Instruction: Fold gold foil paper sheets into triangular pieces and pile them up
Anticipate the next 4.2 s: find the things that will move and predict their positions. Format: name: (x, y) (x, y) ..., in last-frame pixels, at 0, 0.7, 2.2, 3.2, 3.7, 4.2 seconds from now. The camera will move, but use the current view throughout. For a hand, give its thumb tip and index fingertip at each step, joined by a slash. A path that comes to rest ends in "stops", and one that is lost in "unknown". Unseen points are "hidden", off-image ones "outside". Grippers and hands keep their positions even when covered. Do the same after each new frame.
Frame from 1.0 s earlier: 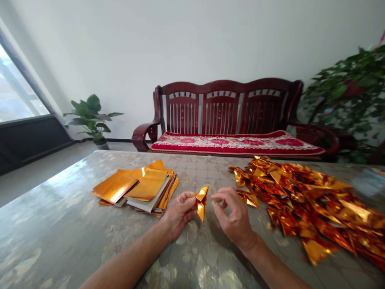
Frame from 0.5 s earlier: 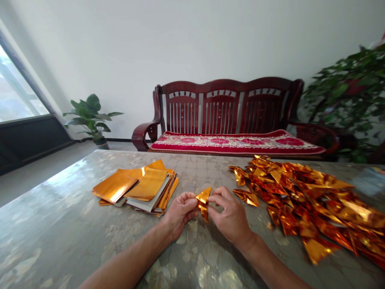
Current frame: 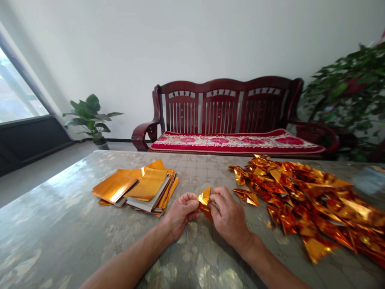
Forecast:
folded gold foil piece: (205, 201) (205, 199) (199, 194) (201, 198) (202, 198) (244, 171)
left hand: (201, 202)/(197, 200) (197, 198)/(192, 193) (196, 193)/(196, 194) (197, 198)/(196, 194) (194, 199)/(193, 194) (192, 201)/(192, 192)
right hand: (213, 202)/(209, 204) (211, 202)/(207, 205) (212, 201)/(209, 196) (215, 200)/(210, 204) (217, 201)/(210, 203) (256, 174)/(250, 174)

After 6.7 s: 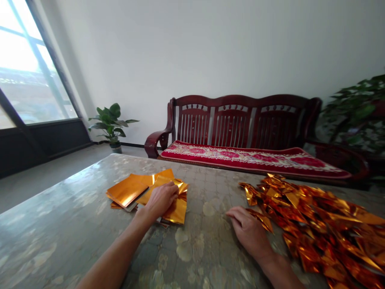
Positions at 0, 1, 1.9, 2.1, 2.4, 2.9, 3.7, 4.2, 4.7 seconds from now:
folded gold foil piece: (262, 220) (262, 220) (284, 194) (289, 185) (284, 182) hidden hidden hidden hidden
gold foil sheet with white back: (173, 204) (205, 215) (205, 223) (205, 223) (202, 222) (213, 222) (217, 215) (216, 213) (216, 212)
left hand: (176, 194)/(176, 199) (190, 207)/(195, 206) (192, 213)/(198, 212) (193, 215)/(199, 213) (190, 215)/(200, 211) (195, 215)/(208, 209) (208, 230)/(210, 231) (207, 224)/(204, 230) (206, 220)/(200, 226)
right hand: (233, 216)/(225, 216) (235, 216)/(228, 203) (283, 196)/(279, 188) (291, 188)/(285, 181) (281, 186)/(276, 181) (227, 229)/(214, 219) (236, 238)/(219, 225) (229, 226)/(229, 234) (229, 225)/(230, 231)

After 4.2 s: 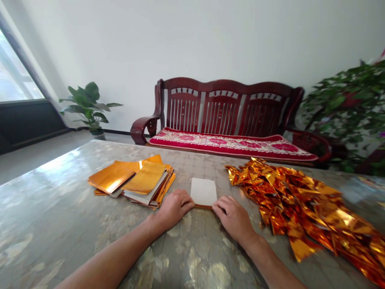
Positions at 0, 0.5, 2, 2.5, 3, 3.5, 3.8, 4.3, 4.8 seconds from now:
left hand: (194, 203)/(192, 208) (194, 200)/(188, 206) (190, 201)/(186, 205) (190, 203)/(186, 206) (191, 202)/(193, 201) (197, 216)/(200, 213) (192, 217)/(195, 214) (192, 217)/(194, 217) (196, 216)/(200, 217)
right hand: (214, 204)/(214, 211) (215, 203)/(215, 208) (210, 203)/(218, 210) (211, 203)/(218, 210) (211, 203)/(217, 210) (206, 211)/(202, 206) (203, 226)/(202, 204) (216, 205)/(221, 194) (214, 201)/(214, 201)

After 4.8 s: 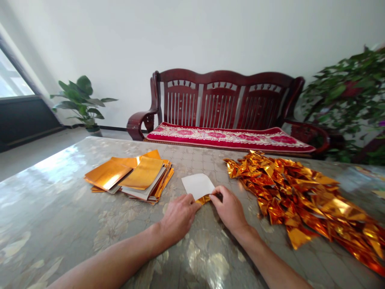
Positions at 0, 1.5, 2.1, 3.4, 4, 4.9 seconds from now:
left hand: (195, 209)/(199, 210) (193, 196)/(194, 201) (191, 194)/(190, 199) (191, 196)/(190, 195) (193, 208)/(195, 206) (183, 201)/(185, 201)
right hand: (212, 194)/(213, 194) (211, 197)/(208, 198) (213, 196)/(214, 202) (211, 196)/(214, 201) (203, 204)/(200, 202) (219, 206)/(214, 211)

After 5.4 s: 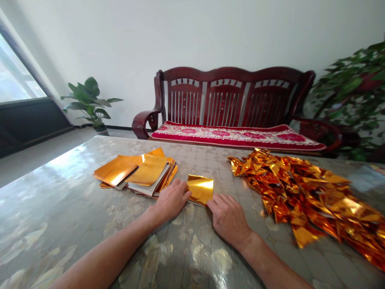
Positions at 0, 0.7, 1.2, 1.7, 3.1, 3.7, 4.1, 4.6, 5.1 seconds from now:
left hand: (189, 192)/(187, 191) (187, 202)/(189, 204) (193, 191)/(193, 196) (194, 191)/(192, 182) (194, 196)/(197, 198) (205, 214)/(214, 211) (200, 197)/(203, 196) (198, 198)/(201, 199) (198, 199)/(195, 203)
right hand: (214, 205)/(211, 210) (212, 204)/(210, 209) (217, 191)/(215, 192) (218, 190)/(216, 192) (211, 194)/(208, 200) (217, 192)/(213, 193) (212, 197)/(206, 192) (214, 199)/(209, 197) (214, 200)/(213, 204)

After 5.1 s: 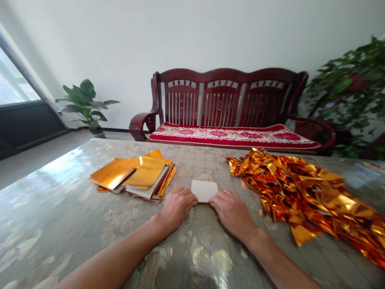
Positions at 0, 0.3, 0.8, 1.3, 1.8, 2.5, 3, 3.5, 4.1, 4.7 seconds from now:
gold foil sheet with white back: (204, 191) (204, 192) (204, 192) (204, 192) (204, 191) (205, 192) (201, 210) (197, 212) stops
left hand: (197, 201)/(194, 205) (195, 198)/(194, 201) (195, 195)/(189, 199) (196, 195)/(188, 198) (197, 198)/(197, 198) (191, 210)/(199, 201) (195, 199)/(201, 195) (193, 195)/(202, 182) (195, 194)/(202, 179) (194, 194)/(202, 178)
right hand: (213, 201)/(212, 205) (214, 198)/(212, 201) (214, 198)/(214, 201) (213, 198)/(214, 199) (213, 198)/(214, 198) (219, 204)/(217, 210) (212, 211)/(200, 212) (209, 203)/(200, 204) (209, 202)/(200, 202) (210, 201)/(201, 201)

